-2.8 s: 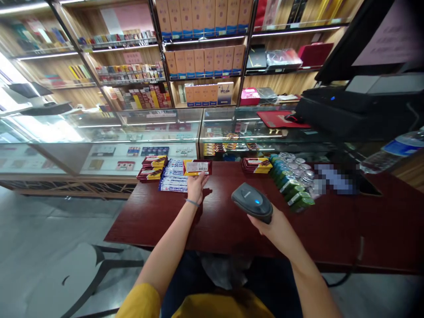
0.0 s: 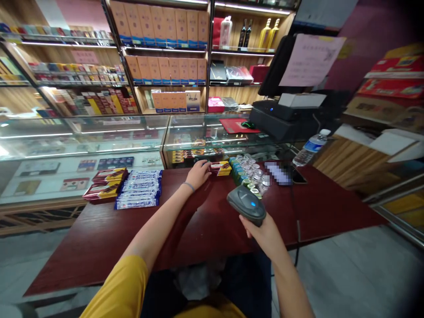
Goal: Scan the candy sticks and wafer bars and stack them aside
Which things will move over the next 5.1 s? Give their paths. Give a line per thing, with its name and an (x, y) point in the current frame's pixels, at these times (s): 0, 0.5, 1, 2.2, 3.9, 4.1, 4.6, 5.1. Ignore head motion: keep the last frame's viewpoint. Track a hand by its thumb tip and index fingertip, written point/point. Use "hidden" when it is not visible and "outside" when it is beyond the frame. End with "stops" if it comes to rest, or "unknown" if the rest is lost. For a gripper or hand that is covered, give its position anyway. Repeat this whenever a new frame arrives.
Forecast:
gray handheld barcode scanner: (246, 204) (252, 205) (251, 205) (220, 212) (230, 207) (231, 207) (245, 207) (251, 208)
maroon and yellow wafer bar: (219, 165) (220, 165) (212, 160) (165, 175) (100, 187) stops
left hand: (209, 173)/(212, 164) (216, 173)/(221, 169) (207, 164)/(209, 163) (174, 179)/(172, 176) (97, 197)/(105, 189) (107, 188)/(112, 178) (201, 171)/(206, 166) (218, 173)/(222, 169)
right hand: (239, 215)/(244, 217) (244, 215)/(250, 218) (243, 216)/(249, 221) (214, 224)/(218, 223) (221, 218)/(227, 221) (223, 217)/(228, 219) (236, 216)/(242, 218) (243, 217)/(247, 217)

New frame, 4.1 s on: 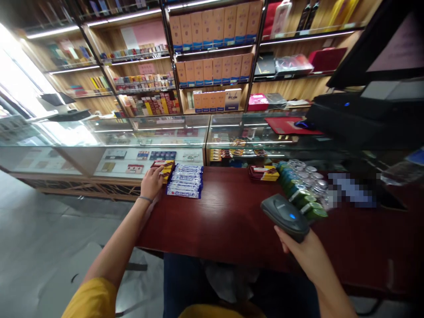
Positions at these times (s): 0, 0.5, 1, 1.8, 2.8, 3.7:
gray handheld barcode scanner: (286, 217) (307, 221) (317, 225) (303, 221) (280, 222) (283, 219)
maroon and yellow wafer bar: (264, 170) (264, 170) (267, 169) (230, 164) (214, 167) (159, 173)
left hand: (162, 175)/(166, 168) (245, 172)/(251, 167) (263, 176)/(268, 173) (234, 171)/(229, 167) (217, 172)/(213, 171) (154, 178)/(158, 172)
right hand: (275, 226)/(281, 230) (295, 229)/(301, 234) (306, 233)/(309, 234) (291, 230)/(295, 233) (272, 232)/(274, 225) (273, 229)/(277, 225)

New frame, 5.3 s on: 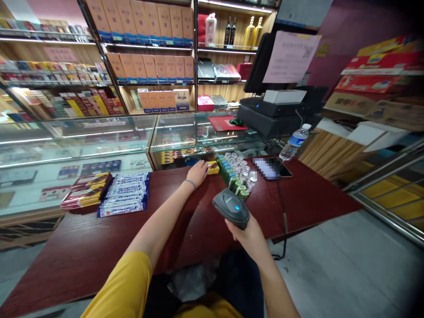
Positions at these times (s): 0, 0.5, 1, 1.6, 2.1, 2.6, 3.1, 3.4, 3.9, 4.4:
gray handheld barcode scanner: hidden (232, 207) (229, 208) (212, 211) (209, 211) (214, 209) (218, 207) (219, 207) (221, 206) (230, 204)
maroon and yellow wafer bar: (210, 164) (208, 166) (189, 166) (157, 176) (158, 177) (122, 169) (87, 183) stops
left hand: (206, 173)/(208, 164) (205, 171)/(204, 172) (185, 169)/(187, 166) (159, 181)/(158, 178) (160, 181)/(159, 179) (112, 176)/(113, 174) (79, 196)/(86, 192) (79, 203)/(90, 193) (106, 186)/(110, 180) (204, 175)/(208, 166)

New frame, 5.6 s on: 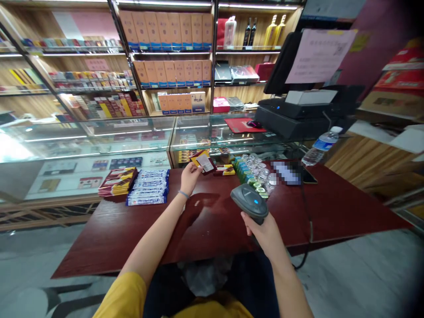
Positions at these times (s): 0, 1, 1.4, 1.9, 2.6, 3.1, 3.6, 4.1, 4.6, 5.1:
gray handheld barcode scanner: (250, 202) (218, 210) (224, 208) (225, 207) (228, 206) (243, 204) (259, 206) (259, 206) (243, 205) (228, 207)
maroon and yellow wafer bar: (204, 163) (169, 173) (146, 170) (117, 176) stops
maroon and yellow wafer bar: (225, 168) (225, 168) (225, 168) (225, 168) (225, 168) (225, 168) (225, 168) (225, 168) (194, 165) (184, 170)
left hand: (203, 167)/(201, 165) (172, 176)/(170, 175) (144, 175)/(144, 177) (110, 184)/(116, 179) (110, 190)/(119, 179) (183, 173)/(191, 165) (223, 174)/(227, 169) (220, 174)/(222, 173) (195, 171)/(194, 170) (186, 175)/(183, 173)
right hand: (241, 211)/(245, 214) (213, 222)/(216, 217) (217, 219)/(222, 217) (217, 218)/(223, 222) (220, 216)/(226, 221) (234, 213)/(238, 213) (250, 213)/(254, 214) (250, 214)/(256, 222) (235, 214)/(239, 218) (220, 217)/(226, 219)

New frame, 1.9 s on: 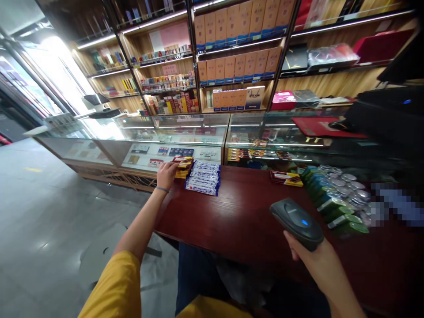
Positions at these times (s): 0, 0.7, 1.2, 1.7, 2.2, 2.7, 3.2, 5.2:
gray handheld barcode scanner: (297, 223) (301, 223) (327, 229) (359, 240) (359, 241) (330, 230) (303, 224) hidden
maroon and yellow wafer bar: (286, 177) (286, 177) (286, 177) (286, 177) (288, 176) (253, 166) (242, 169) (180, 161)
left hand: (177, 167)/(180, 164) (175, 172)/(182, 165) (239, 171)/(249, 165) (285, 183)/(291, 177) (281, 181)/(284, 181) (256, 172)/(253, 170) (245, 174)/(241, 172) (177, 171)/(182, 165)
right hand: (284, 232)/(290, 238) (288, 231)/(293, 239) (311, 234)/(314, 236) (342, 244)/(345, 247) (341, 245)/(348, 259) (314, 237)/(318, 243) (291, 233)/(297, 237) unknown

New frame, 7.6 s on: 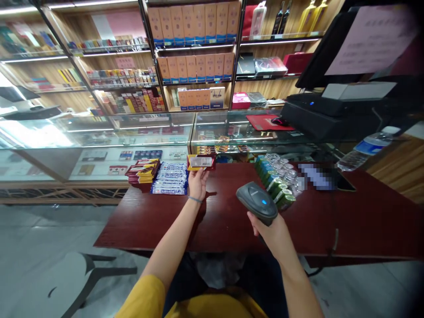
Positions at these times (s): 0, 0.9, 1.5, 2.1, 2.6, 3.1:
gray handheld barcode scanner: (257, 202) (248, 204) (245, 200) (244, 198) (223, 193) (233, 199)
maroon and yellow wafer bar: (201, 162) (195, 161) (137, 161) (144, 166) stops
left hand: (203, 168)/(199, 168) (194, 166)/(191, 168) (136, 163)/(138, 158) (140, 176)/(145, 169) (230, 125)/(219, 133) (243, 211)/(250, 195)
right hand: (247, 212)/(252, 215) (240, 213)/(244, 209) (236, 211)/(242, 211) (236, 209)/(243, 204) (229, 207)/(230, 195) (247, 211)/(244, 196)

